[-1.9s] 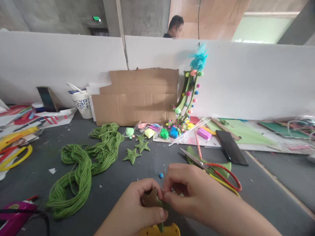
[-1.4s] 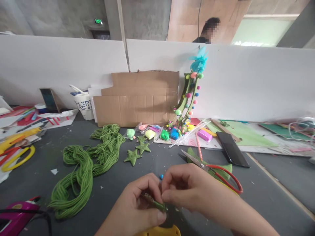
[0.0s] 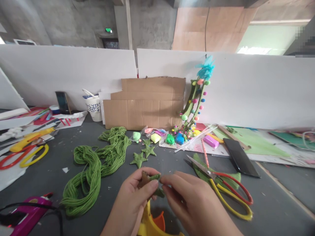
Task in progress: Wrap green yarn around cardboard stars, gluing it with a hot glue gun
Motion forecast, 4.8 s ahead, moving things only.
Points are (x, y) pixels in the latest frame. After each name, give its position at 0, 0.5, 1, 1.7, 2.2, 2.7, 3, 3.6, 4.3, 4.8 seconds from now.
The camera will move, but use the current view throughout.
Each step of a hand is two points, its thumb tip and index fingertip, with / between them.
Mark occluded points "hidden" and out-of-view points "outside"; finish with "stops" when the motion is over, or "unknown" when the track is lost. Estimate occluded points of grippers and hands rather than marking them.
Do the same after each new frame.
cardboard star partly wrapped in green yarn: (152, 182) (150, 178) (147, 182) (143, 180) (145, 180) (144, 180) (144, 177) (139, 172) (147, 178) (144, 173)
left hand: (159, 181)/(156, 176) (156, 176)/(151, 174) (157, 182)/(149, 181) (153, 180)/(145, 179) (153, 179)/(144, 178) (153, 180)/(145, 179) (153, 177)/(144, 176) (145, 169)/(139, 170) (158, 178)/(150, 177) (149, 172)/(143, 175)
right hand: (169, 185)/(163, 194) (170, 195)/(162, 199) (179, 183)/(161, 175) (173, 193)/(151, 171) (168, 182)/(157, 175) (154, 203)/(150, 173) (175, 170)/(153, 172) (163, 189)/(143, 167) (172, 184)/(154, 175) (162, 177)/(149, 167)

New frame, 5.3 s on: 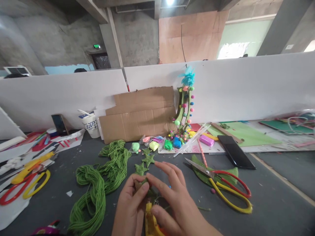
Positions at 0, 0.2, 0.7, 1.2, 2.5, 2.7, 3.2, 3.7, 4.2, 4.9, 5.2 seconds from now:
cardboard star partly wrapped in green yarn: (143, 186) (144, 186) (145, 187) (151, 192) (149, 186) (149, 190) (146, 176) (149, 177) (153, 180) (154, 182) (155, 184)
left hand: (149, 182)/(144, 183) (150, 184)/(145, 184) (152, 185)/(146, 185) (161, 191)/(153, 190) (156, 186)/(150, 187) (157, 188)/(151, 191) (153, 172)/(146, 174) (156, 175)/(150, 176) (158, 178)/(154, 178) (159, 181)/(157, 181) (161, 183)/(159, 185)
right hand: (151, 212)/(146, 180) (167, 178)/(148, 179) (155, 201)/(148, 181) (166, 177)/(157, 190) (158, 189)/(156, 188) (159, 193)/(161, 195) (160, 189)/(158, 185) (167, 189)/(159, 185) (169, 191)/(160, 189) (174, 186)/(170, 198) (173, 187)/(171, 199)

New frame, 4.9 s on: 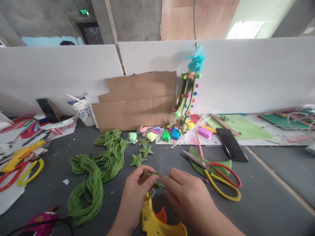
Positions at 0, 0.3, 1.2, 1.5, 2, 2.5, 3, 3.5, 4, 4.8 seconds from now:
cardboard star partly wrapped in green yarn: (151, 177) (152, 178) (161, 193) (161, 191) (159, 188) (154, 180) (154, 181) (157, 189) (159, 193) (155, 181)
left hand: (156, 176)/(154, 175) (158, 178)/(156, 178) (167, 196)/(164, 195) (165, 197)/(164, 189) (167, 191)/(165, 188) (161, 181)/(157, 175) (160, 180)/(157, 176) (165, 191)/(164, 188) (169, 200)/(163, 195) (159, 182)/(156, 180)
right hand: (171, 183)/(166, 193) (170, 183)/(168, 194) (168, 182)/(170, 184) (169, 183)/(170, 185) (169, 182)/(166, 182) (166, 182)/(162, 184) (168, 186)/(162, 189) (171, 184)/(171, 192) (171, 190)/(170, 194) (165, 181)/(161, 184)

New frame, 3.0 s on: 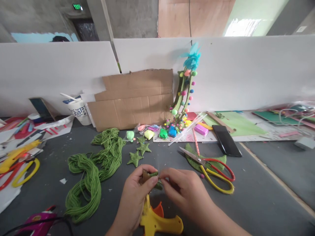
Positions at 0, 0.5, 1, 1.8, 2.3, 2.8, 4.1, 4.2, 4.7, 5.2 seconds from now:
cardboard star partly wrapped in green yarn: (151, 177) (154, 185) (155, 189) (151, 177) (151, 178) (150, 179) (154, 189) (154, 188) (150, 176) (149, 176)
left hand: (156, 177)/(153, 173) (162, 187)/(161, 184) (165, 195)/(160, 190) (156, 178)/(153, 176) (155, 178)/(152, 175) (157, 179)/(155, 178) (164, 194)/(160, 190) (164, 194)/(160, 191) (156, 177)/(152, 177) (155, 177)/(151, 175)
right hand: (164, 181)/(159, 185) (168, 179)/(168, 187) (168, 185)/(166, 189) (161, 176)/(157, 180) (162, 179)/(160, 186) (165, 181)/(165, 187) (166, 183)/(168, 188) (164, 183)/(167, 187) (159, 176)/(158, 178) (159, 176)/(157, 179)

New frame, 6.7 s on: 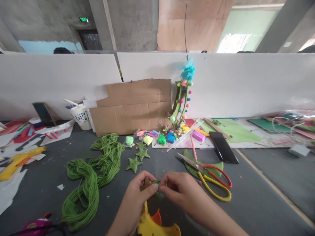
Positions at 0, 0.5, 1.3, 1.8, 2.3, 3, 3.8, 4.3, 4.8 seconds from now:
left hand: (158, 186)/(154, 184) (153, 180)/(149, 180) (160, 188)/(154, 188) (156, 182)/(153, 182) (156, 179)/(153, 182) (155, 182)/(154, 183) (155, 185)/(154, 185) stops
right hand: (165, 188)/(164, 194) (160, 185)/(157, 193) (160, 182)/(160, 184) (159, 180)/(161, 186) (158, 179)/(157, 186) (161, 185)/(162, 192) (162, 188)/(162, 193) stops

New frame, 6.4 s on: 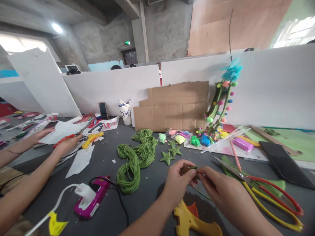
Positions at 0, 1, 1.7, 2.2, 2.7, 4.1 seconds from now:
cardboard star partly wrapped in green yarn: (190, 170) (189, 170) (189, 167) (190, 173) (199, 189) (205, 192)
left hand: (198, 171)/(196, 170) (197, 170)/(196, 169) (196, 168)/(192, 166) (198, 176)/(195, 175) (210, 198)/(204, 191) (212, 191)/(203, 187)
right hand: (201, 176)/(200, 181) (202, 176)/(200, 181) (202, 172)/(197, 177) (205, 176)/(206, 181) (214, 190)/(214, 194) (212, 195)/(209, 201)

